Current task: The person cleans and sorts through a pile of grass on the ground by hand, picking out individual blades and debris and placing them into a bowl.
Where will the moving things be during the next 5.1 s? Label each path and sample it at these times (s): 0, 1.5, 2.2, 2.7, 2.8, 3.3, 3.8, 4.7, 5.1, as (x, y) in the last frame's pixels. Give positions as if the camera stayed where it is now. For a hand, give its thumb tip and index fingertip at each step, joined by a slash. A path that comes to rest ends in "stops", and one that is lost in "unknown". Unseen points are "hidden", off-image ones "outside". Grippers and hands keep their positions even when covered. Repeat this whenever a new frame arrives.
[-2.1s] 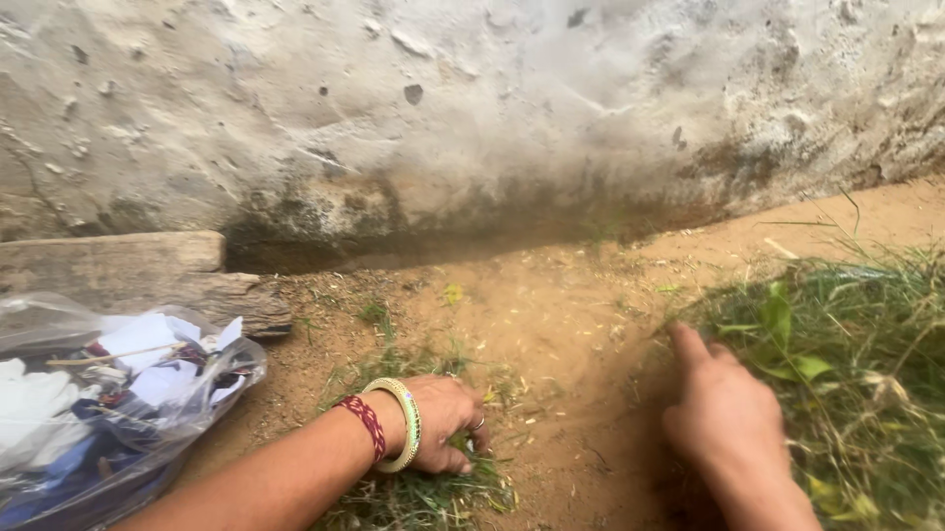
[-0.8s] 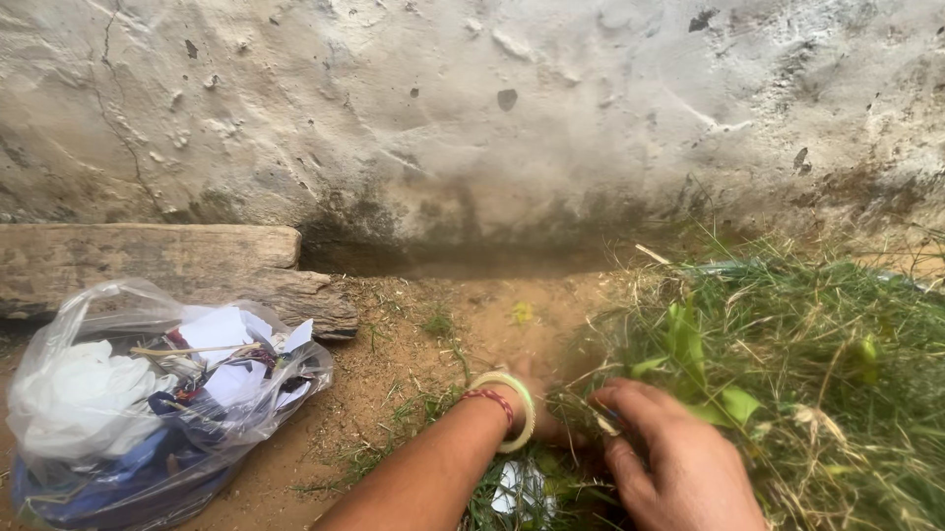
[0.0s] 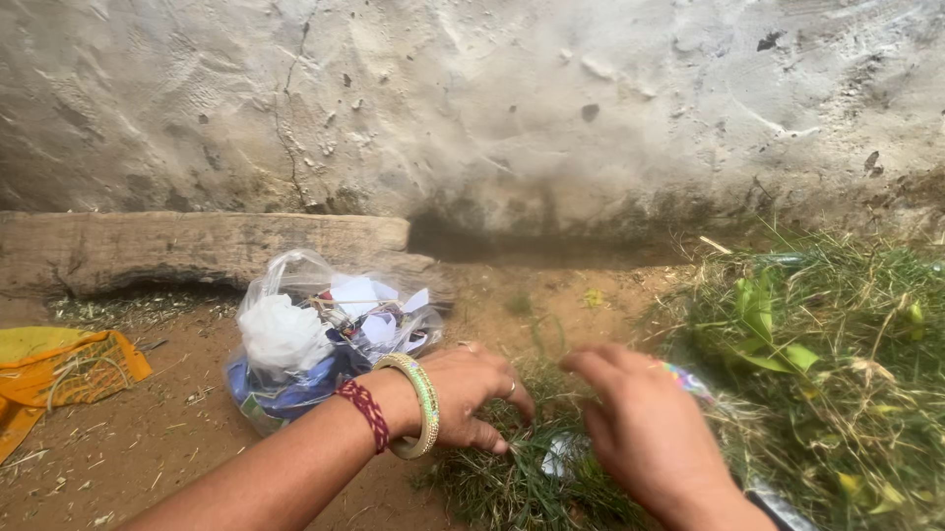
clear plastic bag of trash: (328, 339) (328, 339) (328, 339) (328, 339) (328, 339) (328, 339) (328, 339) (337, 342) (370, 333)
few green grass blades: (529, 413) (549, 357) (560, 359) (665, 299) (693, 296) (815, 340) hidden hidden hidden
left hand: (497, 458)/(528, 420) (548, 375)/(545, 368) (559, 385)/(565, 382) (533, 386)/(539, 372) (534, 388)/(540, 371) (525, 392)/(535, 376) (452, 341)/(450, 311) (353, 318)/(301, 291) (408, 294)/(380, 269)
right hand: (603, 405)/(576, 356) (553, 393)/(560, 354) (560, 374)/(554, 351) (681, 307)/(670, 307) (720, 302)/(710, 301) (822, 353)/(825, 338) (754, 324)/(783, 296) (532, 436)/(532, 405) (535, 434)/(533, 407)

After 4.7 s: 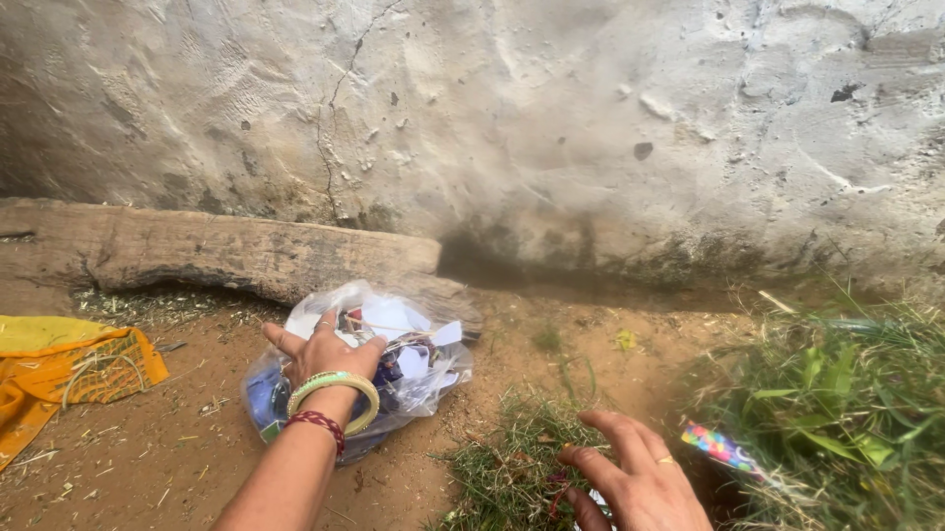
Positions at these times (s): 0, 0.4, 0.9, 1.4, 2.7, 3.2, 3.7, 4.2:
clear plastic bag of trash: (362, 369) (402, 364) (419, 370) (452, 352) (447, 343) (453, 366) stops
small tuft of grass: hidden hidden hidden hidden hidden (544, 453) (571, 449) (597, 445)
left hand: (380, 343)/(326, 308) (444, 324)/(411, 291) (413, 296)/(414, 276) (405, 271)/(425, 266) (484, 407)/(496, 373) (519, 453)/(516, 423) (591, 474)/(593, 430) (617, 495)/(610, 391)
right hand: (569, 492)/(568, 456) (573, 490)/(570, 458) (584, 494)/(576, 452) (596, 486)/(592, 454) (623, 499)/(604, 466) (620, 519)/(597, 469) (581, 483)/(586, 417) (621, 483)/(602, 428)

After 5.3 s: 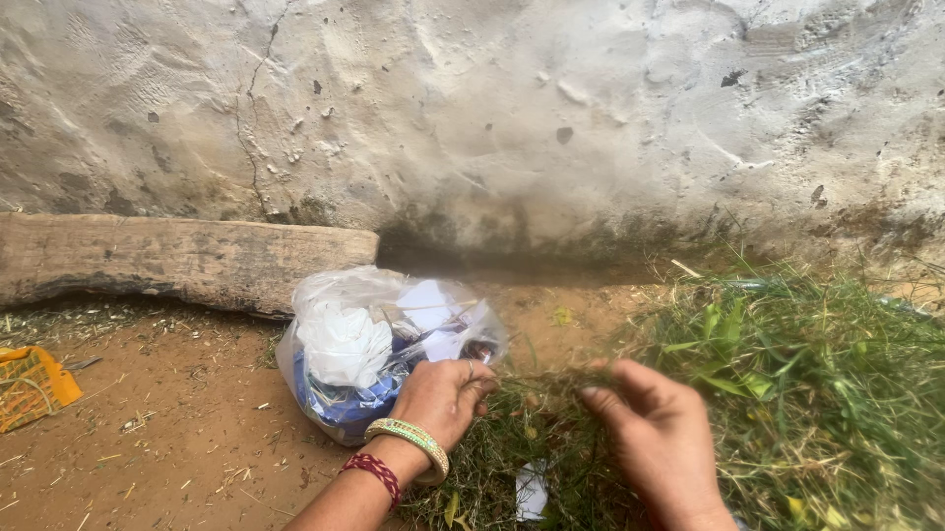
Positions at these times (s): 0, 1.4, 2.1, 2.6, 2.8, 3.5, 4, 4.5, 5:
small tuft of grass: (554, 389) (592, 364) (822, 330) (808, 386) (774, 399) hidden hidden hidden hidden
clump of green and dry grass: hidden hidden hidden hidden hidden hidden (527, 424) (504, 453) (491, 410)
left hand: (486, 388)/(498, 389) (584, 468)/(563, 374) (487, 407)/(497, 343) (508, 414)/(512, 362) (508, 419)/(513, 369) (505, 442)/(514, 392) (505, 464)/(507, 430) (474, 521)/(502, 422) (500, 433)/(508, 411)
right hand: (591, 388)/(590, 368) (609, 371)/(607, 338) (857, 348)/(849, 329) (821, 391)/(819, 383) (763, 423)/(785, 387) (772, 435)/(807, 393) (709, 376)/(705, 359) (504, 514)/(495, 462) (514, 425)/(509, 383)

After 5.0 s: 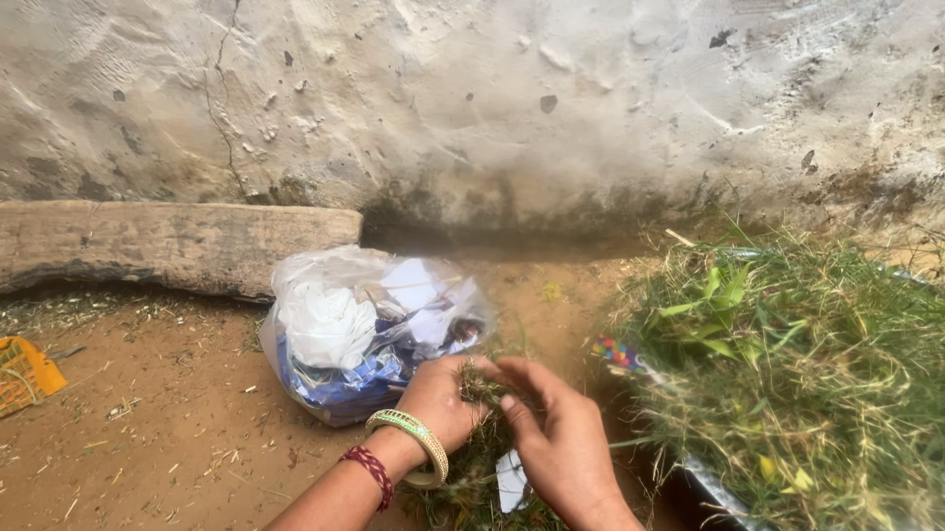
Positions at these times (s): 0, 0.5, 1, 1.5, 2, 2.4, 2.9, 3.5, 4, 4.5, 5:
white paper scrap: (511, 479) (511, 479) (511, 479) (511, 479) (511, 479) (511, 479) (511, 479) (511, 479) (511, 479) (511, 479) (517, 451)
clump of green and dry grass: (483, 386) (486, 381) (522, 383) (508, 398) (766, 292) (850, 324) (823, 327) hidden hidden hidden hidden
left hand: (493, 408)/(501, 386) (494, 403)/(513, 337) (518, 436)/(512, 411) (499, 410)/(516, 391) (502, 370)/(501, 347) (499, 377)/(499, 352) (496, 398)/(498, 366) (499, 424)/(507, 392) (496, 429)/(504, 390) (484, 447)/(490, 410) (501, 486)/(507, 470)
right hand: (506, 400)/(500, 359) (486, 429)/(490, 343) (534, 380)/(525, 359) (507, 407)/(499, 387) (757, 307)/(734, 295) (837, 363)/(869, 310) (778, 368)/(831, 303) (743, 410)/(753, 340) (783, 383)/(763, 324) (558, 411)/(541, 383) (537, 477)/(512, 421)

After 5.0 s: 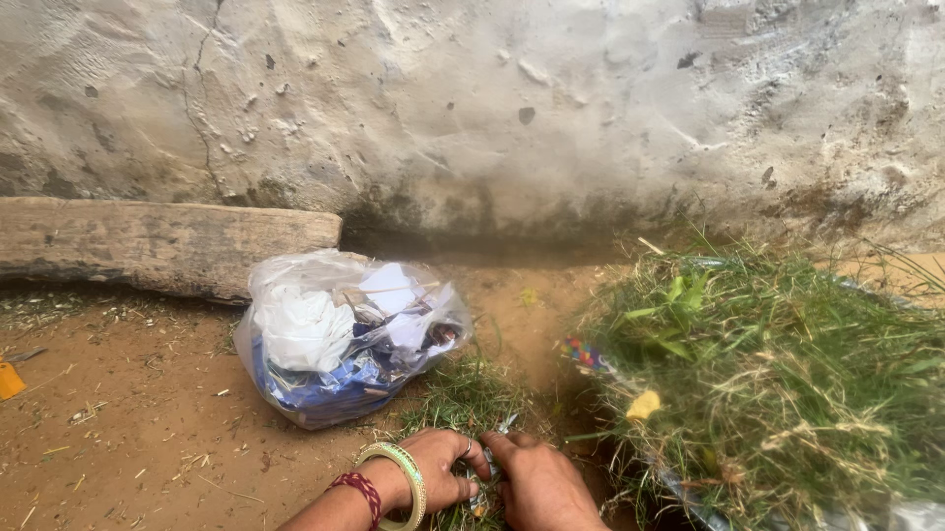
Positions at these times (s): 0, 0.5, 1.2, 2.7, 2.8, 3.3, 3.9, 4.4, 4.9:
white paper scrap: (489, 459) (507, 431) (583, 309) (832, 335) (815, 333) stops
small red and yellow wrapper: (478, 504) (478, 504) (478, 504) (478, 504) (478, 504) (469, 453) (494, 396) hidden hidden
dark red scrap: hidden hidden (524, 416) hidden hidden (824, 392) stops
left hand: (473, 494)/(479, 478) (489, 452)/(499, 438) (465, 407)/(475, 405) (470, 426)/(479, 391) (472, 433)/(480, 397) (458, 470)/(472, 451) (474, 417)/(488, 410) (499, 390)/(515, 372) (484, 395)/(495, 376)
right hand: (509, 484)/(485, 428) (514, 444)/(496, 401) (557, 352)/(546, 334) (728, 379)/(738, 364) (746, 370)/(756, 369) (533, 390)/(542, 381) (532, 394)/(531, 360) (649, 323)/(642, 328) (872, 400)/(880, 408)

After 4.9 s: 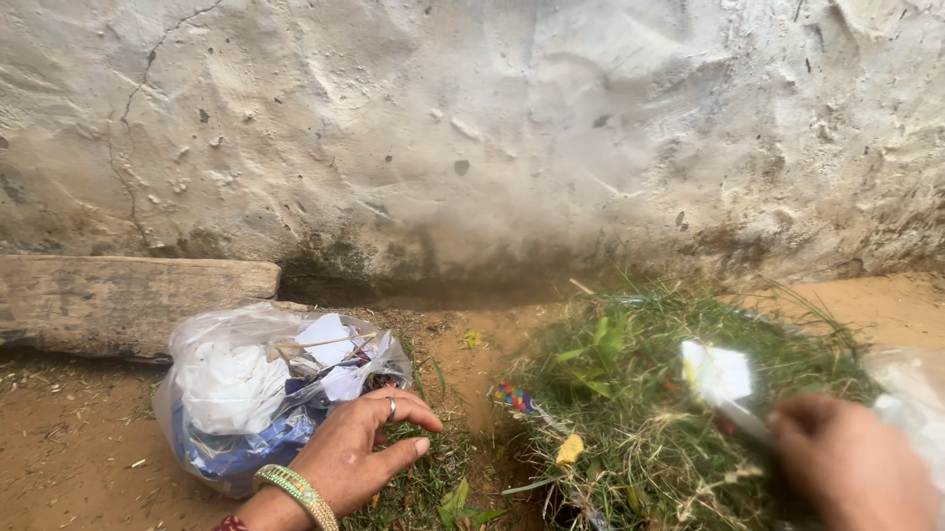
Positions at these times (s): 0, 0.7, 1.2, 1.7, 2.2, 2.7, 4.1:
pinch of grass and leaves: hidden hidden (414, 478) (421, 438) (453, 443) (427, 449) (580, 338)
left hand: (424, 448)/(437, 428) (399, 481)/(410, 447) outside/(406, 489) (436, 457)/(438, 442) (417, 511)/(432, 451) outside/(407, 513) (423, 491)/(431, 463)
right hand: (778, 427)/(787, 433) (489, 413)/(490, 408) (445, 477)/(449, 467) (427, 455)/(428, 405) (463, 421)/(457, 411) (438, 444)/(431, 428) (595, 350)/(595, 370)

